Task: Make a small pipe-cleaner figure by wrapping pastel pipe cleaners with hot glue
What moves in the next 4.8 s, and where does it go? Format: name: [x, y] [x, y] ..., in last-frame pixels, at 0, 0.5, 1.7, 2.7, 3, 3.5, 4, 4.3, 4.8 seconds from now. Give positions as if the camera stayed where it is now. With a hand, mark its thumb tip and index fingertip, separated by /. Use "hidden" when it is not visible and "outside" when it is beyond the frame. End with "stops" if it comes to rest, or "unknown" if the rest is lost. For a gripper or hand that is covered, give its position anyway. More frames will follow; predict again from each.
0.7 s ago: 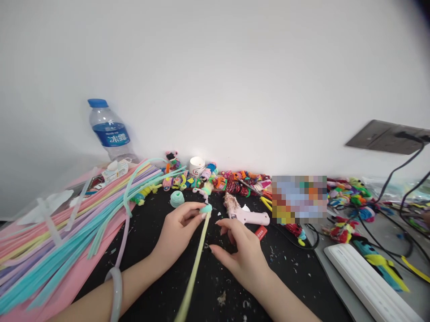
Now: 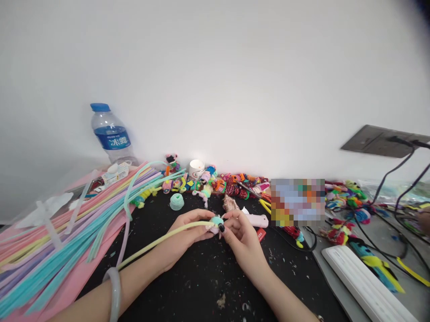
mint and lilac pipe-cleaner figure with yellow stem: [216, 224] [217, 227] [208, 214] [204, 213] stops
pink hot glue gun: [245, 216] [245, 216] [235, 217] [241, 223] [240, 223] [240, 224] [241, 223] [241, 223] [237, 219]
left hand: [213, 224]/[215, 217] [215, 228]/[215, 221] [203, 213]/[207, 206] [201, 211]/[200, 208] [201, 211]/[200, 210] [201, 212]/[200, 211] [201, 212]/[200, 211] [201, 212]/[200, 210] [199, 210]/[199, 207]
right hand: [223, 227]/[224, 220] [222, 227]/[222, 221] [250, 225]/[240, 209] [233, 231]/[245, 235] [233, 232]/[245, 236] [232, 231]/[246, 236] [232, 230]/[245, 236] [233, 229]/[243, 236] [242, 226]/[235, 212]

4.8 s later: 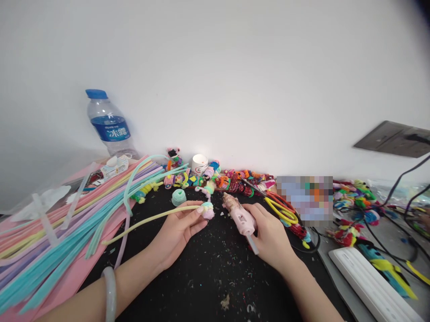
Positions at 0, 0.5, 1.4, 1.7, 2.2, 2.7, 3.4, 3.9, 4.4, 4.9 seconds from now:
mint and lilac pipe-cleaner figure with yellow stem: [207, 210] [211, 217] [215, 226] stops
left hand: [202, 208]/[202, 204] [208, 213]/[207, 209] [212, 219]/[213, 218] [213, 220]/[213, 219] [212, 220]/[212, 219] [213, 222]/[213, 221] stops
right hand: [246, 225]/[240, 210] [241, 235]/[231, 210] [230, 247]/[224, 226] [229, 249]/[222, 226] [229, 249]/[222, 228] [228, 250]/[220, 229] [228, 249]/[218, 228] [229, 249]/[217, 228] [231, 246]/[217, 230] [232, 245]/[216, 230]

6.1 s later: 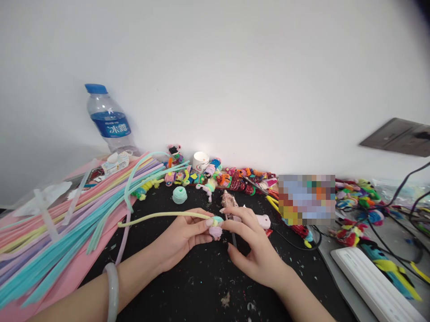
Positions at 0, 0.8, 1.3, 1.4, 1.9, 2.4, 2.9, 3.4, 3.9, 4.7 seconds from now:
mint and lilac pipe-cleaner figure with yellow stem: [216, 227] [216, 227] [216, 227] [216, 227] [215, 227] [215, 221] [211, 216] stops
left hand: [215, 221]/[215, 219] [215, 220]/[214, 220] [216, 221]/[214, 220] [215, 221]/[215, 220] [216, 220]/[215, 220] [213, 217]/[212, 214] [210, 210]/[209, 208] stops
right hand: [233, 243]/[218, 228] [234, 243]/[218, 227] [235, 244]/[219, 228] [234, 243]/[218, 228] [232, 244]/[218, 227] [226, 234]/[216, 221] [224, 228]/[213, 216] [224, 228]/[213, 217] [226, 227]/[213, 217] [228, 228]/[214, 218]

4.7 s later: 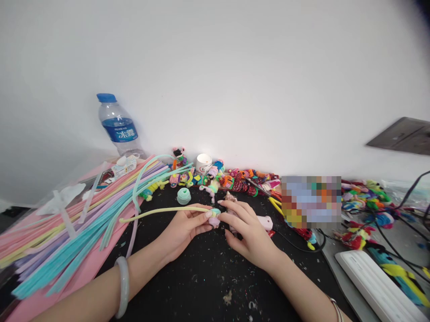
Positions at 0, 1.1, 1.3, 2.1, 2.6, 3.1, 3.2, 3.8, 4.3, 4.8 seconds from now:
mint and lilac pipe-cleaner figure with yellow stem: [214, 217] [215, 210] [214, 210] [218, 218] [220, 217] [214, 212] [215, 210] [209, 205] [202, 201] [204, 202]
scissors with red and yellow handles: [276, 199] [276, 199] [276, 199] [276, 199] [276, 199] [276, 200] [276, 199] [288, 194] [242, 215] [241, 215]
left hand: [213, 213]/[212, 210] [212, 209]/[213, 204] [210, 208]/[212, 201] [216, 214]/[219, 209] [219, 222]/[222, 210] [216, 216]/[214, 205] [216, 216]/[214, 203] [208, 205]/[207, 196] [204, 202]/[201, 194] [206, 206]/[203, 195]
right hand: [230, 229]/[217, 219] [239, 224]/[231, 216] [240, 222]/[243, 228] [244, 223]/[235, 212] [260, 206]/[255, 200] [284, 205]/[280, 197] [284, 208]/[279, 197] [286, 202]/[291, 200] [249, 223]/[250, 210] [248, 224]/[248, 212]

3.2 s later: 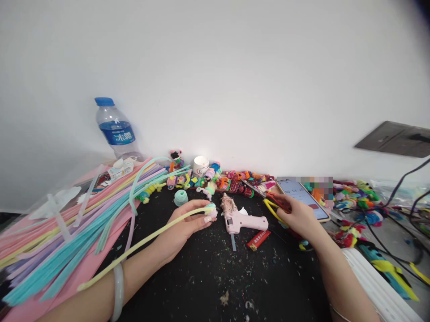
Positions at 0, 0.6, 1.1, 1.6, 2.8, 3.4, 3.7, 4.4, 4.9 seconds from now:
mint and lilac pipe-cleaner figure with yellow stem: [211, 211] [206, 206] [199, 202] [201, 204] [199, 202] [200, 201] [199, 203] [201, 205] [217, 227]
scissors with red and yellow handles: [270, 199] [281, 194] [236, 215] [236, 215] [234, 215] [244, 209] [245, 209] [245, 210] [255, 222]
left hand: [212, 217]/[210, 204] [205, 206]/[204, 197] [200, 203]/[198, 196] [202, 208]/[200, 197] [201, 203]/[200, 193] [199, 201]/[198, 194] [199, 201]/[199, 195] [204, 206]/[205, 198] [220, 228]/[222, 218]
right hand: [278, 208]/[274, 197] [280, 202]/[285, 200] [245, 223]/[246, 211] [244, 224]/[244, 212] [237, 224]/[242, 213] [245, 218]/[251, 207] [245, 218]/[250, 208] [245, 218]/[250, 209] [236, 229]/[249, 227]

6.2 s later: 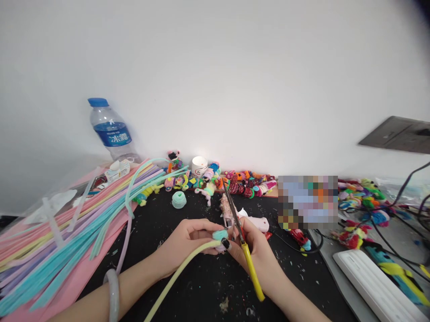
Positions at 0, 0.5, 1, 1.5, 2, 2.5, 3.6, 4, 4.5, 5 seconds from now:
mint and lilac pipe-cleaner figure with yellow stem: [220, 240] [220, 240] [219, 243] [217, 239] [216, 238] [217, 236] [214, 234] [199, 208] stops
scissors with red and yellow handles: [241, 238] [241, 240] [241, 241] [248, 243] [246, 241] [249, 233] [238, 247] [240, 217] [230, 224] [232, 224]
left hand: [223, 245]/[226, 232] [223, 244]/[224, 233] [221, 251]/[223, 239] [222, 242]/[219, 235] [221, 244]/[219, 234] [220, 240]/[220, 230] [218, 238]/[217, 232] [198, 205]/[196, 202] [199, 206]/[197, 202] [200, 208]/[198, 203]
right hand: [221, 246]/[233, 240] [222, 246]/[233, 241] [222, 251]/[233, 243] [223, 254]/[236, 239] [227, 246]/[234, 239] [229, 238]/[238, 231] [218, 250]/[233, 246] [239, 231]/[242, 218] [236, 237]/[238, 227] [238, 235]/[241, 227]

